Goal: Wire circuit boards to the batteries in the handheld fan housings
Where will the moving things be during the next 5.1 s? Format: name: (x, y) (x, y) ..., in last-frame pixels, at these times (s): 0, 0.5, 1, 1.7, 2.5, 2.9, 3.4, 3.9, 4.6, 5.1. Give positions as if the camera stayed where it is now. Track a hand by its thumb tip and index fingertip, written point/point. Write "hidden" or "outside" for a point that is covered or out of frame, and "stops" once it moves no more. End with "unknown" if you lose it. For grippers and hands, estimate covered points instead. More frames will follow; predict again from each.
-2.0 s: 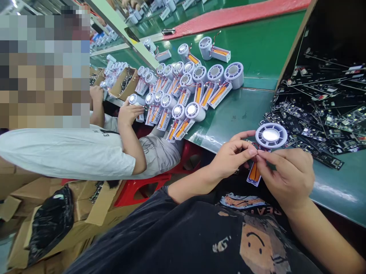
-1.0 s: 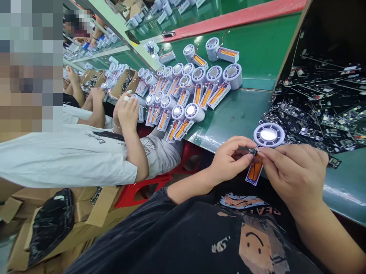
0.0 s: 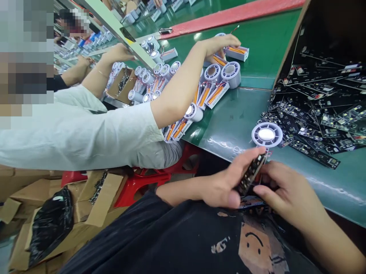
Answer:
lavender handheld fan housing with orange battery: (262, 147) (262, 150) (258, 156) (258, 158) (254, 154) (256, 152) (264, 157) (265, 155) (268, 160) (270, 169)
narrow black circuit board: (252, 175) (265, 179) (266, 177) (267, 176) (269, 170) (271, 168) (285, 165) (284, 164) (290, 168) (293, 173)
left hand: (242, 209)/(266, 152) (256, 167)/(276, 160) (249, 163)/(250, 164) (248, 169)/(249, 168) (252, 159)/(253, 157) (253, 152)/(262, 137) (261, 151)/(260, 134) (259, 159)/(276, 143) (266, 164)/(263, 159) (279, 172)/(277, 161)
right hand: (255, 181)/(261, 183) (259, 179)/(261, 191) (259, 181)/(255, 183) (263, 179)/(260, 181) (262, 170)/(265, 182) (266, 165)/(260, 170) (279, 163)/(277, 156) (281, 162)/(278, 165) (286, 165)/(281, 167) (284, 169)/(280, 165)

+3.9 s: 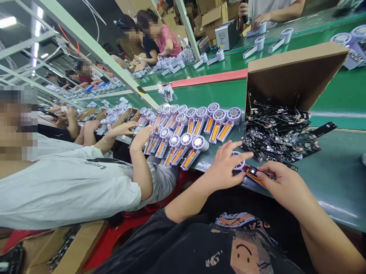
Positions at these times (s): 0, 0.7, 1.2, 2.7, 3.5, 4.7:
lavender handheld fan housing with orange battery: (247, 169) (250, 172) (252, 179) (254, 177) (248, 178) (246, 175)
narrow black circuit board: (260, 174) (265, 176) (268, 180) (271, 179) (265, 182) (259, 183)
left hand: (243, 172)/(252, 158) (248, 176)/(247, 172) (258, 180)/(257, 172) (245, 178)/(249, 178) (243, 184)/(250, 171) (248, 183)/(250, 175)
right hand: (257, 172)/(257, 175) (261, 174)/(260, 177) (261, 177)/(259, 176) (273, 186)/(264, 179) (274, 187)/(262, 183) (259, 190)/(254, 185)

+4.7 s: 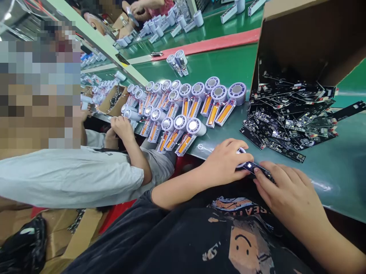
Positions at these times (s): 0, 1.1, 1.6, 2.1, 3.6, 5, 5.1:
lavender handheld fan housing with orange battery: (247, 162) (267, 180) (337, 175) outside hidden hidden hidden
narrow black circuit board: (261, 171) (286, 193) (360, 195) outside hidden hidden hidden
lavender handheld fan housing with orange battery: (231, 102) (231, 102) (231, 102) (234, 98) (237, 135) (229, 146) (229, 146)
narrow black circuit board: (288, 151) (288, 151) (288, 151) (288, 151) (214, 162) (219, 150) (219, 150)
left hand: (248, 171)/(251, 162) (249, 171)/(257, 144) (212, 133)/(212, 124) (232, 124)/(232, 108) (218, 163)/(215, 159) (233, 152)/(234, 154) (234, 153)/(234, 155)
right hand: (260, 179)/(255, 173) (291, 196)/(293, 192) unknown

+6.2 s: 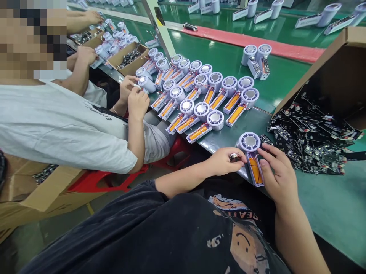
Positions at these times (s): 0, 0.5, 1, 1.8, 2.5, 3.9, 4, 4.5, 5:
narrow black circuit board: (234, 158) (231, 158) (230, 153) (237, 158) (240, 162) (234, 164) (233, 168) (237, 164) (238, 162)
left hand: (242, 165)/(245, 164) (240, 164)/(242, 163) (248, 162)/(242, 158) (242, 165)/(241, 158) (236, 162)/(247, 159) (234, 169)/(250, 169) (234, 170)/(252, 172) (244, 173)/(257, 156) (248, 168)/(250, 161)
right hand: (261, 160)/(255, 150) (269, 161)/(270, 155) (249, 164)/(246, 163) (250, 161)/(248, 162) (246, 161)/(246, 170) (259, 164)/(256, 162) (263, 162)/(259, 161) (257, 164)/(253, 162) (250, 166)/(248, 167)

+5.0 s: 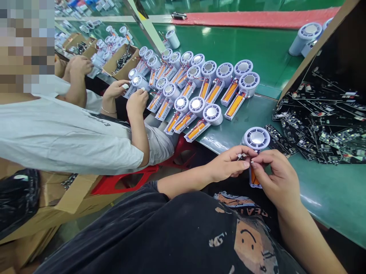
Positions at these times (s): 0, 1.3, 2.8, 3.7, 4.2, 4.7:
narrow black circuit board: (241, 158) (238, 157) (241, 155) (243, 157) (237, 158) (238, 164)
left hand: (252, 164)/(254, 155) (252, 158)/(250, 160) (244, 152)/(241, 150) (250, 158)/(249, 158) (243, 162)/(247, 162) (241, 169)/(250, 167)
right hand: (254, 161)/(252, 162) (253, 159)/(250, 160) (249, 160)/(246, 162) (253, 157)/(255, 153) (253, 161)/(249, 159) (256, 161)/(250, 157)

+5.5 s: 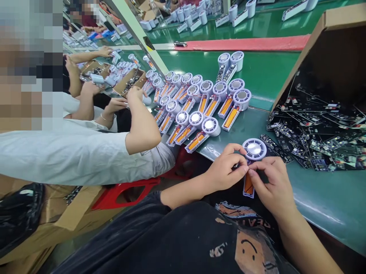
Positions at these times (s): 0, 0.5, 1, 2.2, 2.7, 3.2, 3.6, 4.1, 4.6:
lavender handheld fan housing with orange battery: (252, 164) (251, 164) (253, 164) (252, 164) (253, 164) (252, 163) (250, 162) (251, 160) (256, 155)
narrow black circuit board: (237, 165) (239, 162) (235, 162) (234, 171) (262, 186) (257, 195) (262, 180) (261, 177) (263, 176)
left hand: (248, 167)/(244, 172) (245, 169)/(239, 159) (241, 164)/(246, 161) (245, 173)/(250, 171) (243, 191)/(255, 165) (243, 170)/(250, 172) (247, 166)/(247, 167) (245, 169)/(247, 162) (249, 170)/(251, 162)
right hand: (251, 168)/(249, 168) (254, 170)/(251, 168) (249, 168)/(250, 167) (250, 166)/(255, 167) (250, 185)/(244, 190) (251, 190)/(242, 195) (259, 181)/(251, 177) (259, 173)/(258, 182) (256, 168)/(257, 175)

